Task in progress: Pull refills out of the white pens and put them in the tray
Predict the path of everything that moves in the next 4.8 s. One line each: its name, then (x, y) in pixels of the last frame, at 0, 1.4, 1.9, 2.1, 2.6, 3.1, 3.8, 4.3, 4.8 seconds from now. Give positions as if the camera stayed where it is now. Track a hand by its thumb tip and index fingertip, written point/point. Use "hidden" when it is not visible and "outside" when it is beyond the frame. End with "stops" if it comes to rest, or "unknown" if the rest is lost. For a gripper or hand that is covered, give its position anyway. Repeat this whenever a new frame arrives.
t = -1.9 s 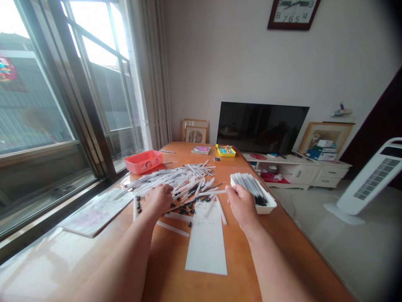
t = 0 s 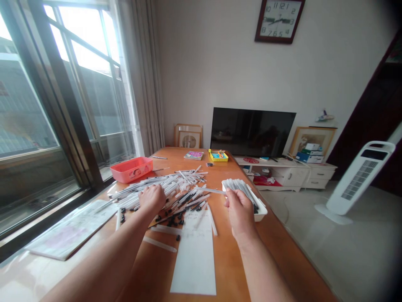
white pen: (216, 191) (215, 192) (213, 193) (213, 193) (213, 194) (211, 195) (202, 198) (200, 199) (193, 201)
left hand: (163, 191)/(162, 193) (176, 195)/(181, 199) (162, 202)/(168, 202) unknown
right hand: (229, 188)/(229, 201) (228, 188)/(228, 201) (227, 190)/(227, 203) (228, 190)/(227, 203) (226, 190)/(226, 203) (224, 191)/(224, 204) (217, 193)/(218, 206) (217, 193)/(217, 206) (212, 196)/(214, 209)

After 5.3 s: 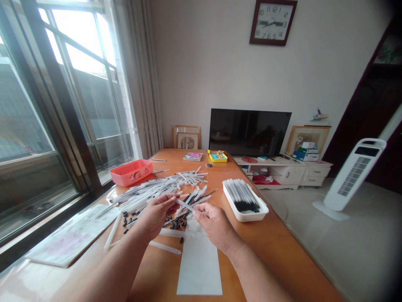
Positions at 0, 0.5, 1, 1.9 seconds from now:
left hand: (179, 198)/(180, 198) (181, 198)/(181, 198) (183, 197)/(182, 196) (172, 194)/(171, 192)
right hand: (195, 212)/(193, 215) (194, 214)/(191, 217) (194, 213)/(191, 217) (203, 205)/(202, 215)

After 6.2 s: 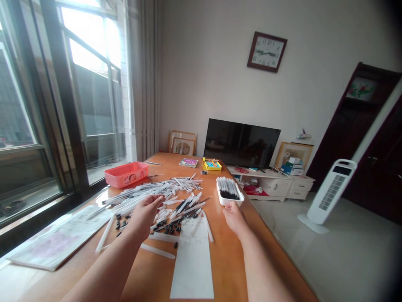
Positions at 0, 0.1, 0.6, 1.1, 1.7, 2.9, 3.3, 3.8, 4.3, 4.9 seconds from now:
white pen barrel: (208, 227) (208, 227) (208, 227) (209, 229) (213, 219) (210, 211) (209, 208) (206, 209) (208, 207) (198, 210)
left hand: (167, 196)/(166, 199) (167, 196)/(165, 199) (169, 211)/(169, 212) (168, 214)/(171, 215) (167, 222)/(170, 222) (175, 216)/(174, 219) (182, 216)/(180, 220) (184, 217)/(182, 221) (192, 215)/(188, 218) (189, 212)/(186, 217)
right hand: (224, 210)/(224, 209) (221, 212)/(222, 212) (213, 217)/(212, 220) (209, 226)/(214, 229) (214, 223)/(217, 227) (216, 208)/(217, 209) (218, 204)/(220, 206) (215, 205)/(216, 206) (204, 208)/(205, 211) (207, 207)/(209, 207)

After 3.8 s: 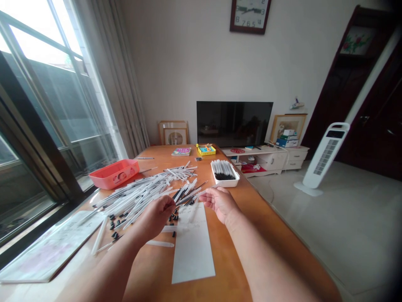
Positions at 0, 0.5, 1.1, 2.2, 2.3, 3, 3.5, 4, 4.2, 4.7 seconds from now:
white pen barrel: (200, 195) (200, 193) (189, 198) (177, 208) (178, 207) (187, 195) (188, 192) (181, 202) stops
left hand: (176, 207)/(174, 211) (182, 204)/(179, 208) (179, 202)/(177, 207) (149, 184)/(171, 178) (145, 183)/(166, 177) (174, 215)/(179, 214) (178, 215)/(180, 215) (165, 195)/(168, 195) (164, 195)/(167, 195) (170, 197)/(170, 197)
right hand: (207, 189)/(208, 191) (195, 195)/(198, 197) (197, 193)/(200, 193) (185, 218)/(185, 219) (186, 217)/(185, 217) (191, 206)/(190, 206) (192, 203)/(191, 206) (190, 211)/(188, 213) stops

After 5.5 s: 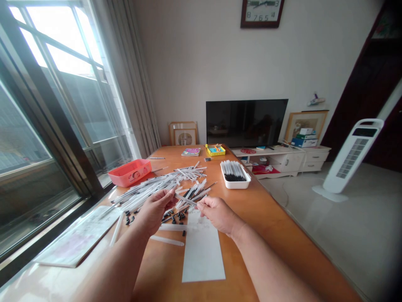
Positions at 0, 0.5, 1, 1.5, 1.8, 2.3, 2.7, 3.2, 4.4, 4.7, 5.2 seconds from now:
white pen barrel: (189, 201) (188, 201) (188, 201) (188, 201) (188, 205) (189, 202) (188, 203) (189, 204) (192, 209) (192, 212) (203, 199)
left hand: (175, 191)/(176, 197) (174, 191)/(176, 194) (175, 191)/(176, 194) (175, 192)/(176, 192) (172, 189)/(175, 192) (176, 192)/(175, 196) (175, 191)/(177, 192) (176, 192)/(178, 191) (181, 195)/(184, 193) (181, 195)/(185, 193) (175, 208)/(183, 205)
right hand: (198, 204)/(199, 214) (197, 203)/(197, 214) (197, 203)/(199, 216) (197, 203)/(196, 209) (198, 201)/(195, 206) (195, 206)/(197, 209) (194, 203)/(193, 215) (194, 204)/(194, 219) (190, 208)/(192, 220) (190, 210)/(190, 218) (201, 198)/(200, 203)

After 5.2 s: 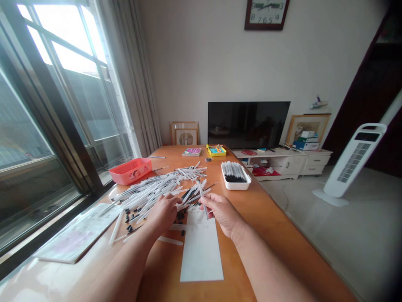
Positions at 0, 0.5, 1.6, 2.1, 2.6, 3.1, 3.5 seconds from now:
left hand: (175, 208)/(183, 205) (174, 207)/(179, 207) (193, 203)/(193, 201) (194, 205)/(193, 209) stops
right hand: (201, 198)/(200, 203) (202, 196)/(203, 201) (204, 193)/(206, 193) stops

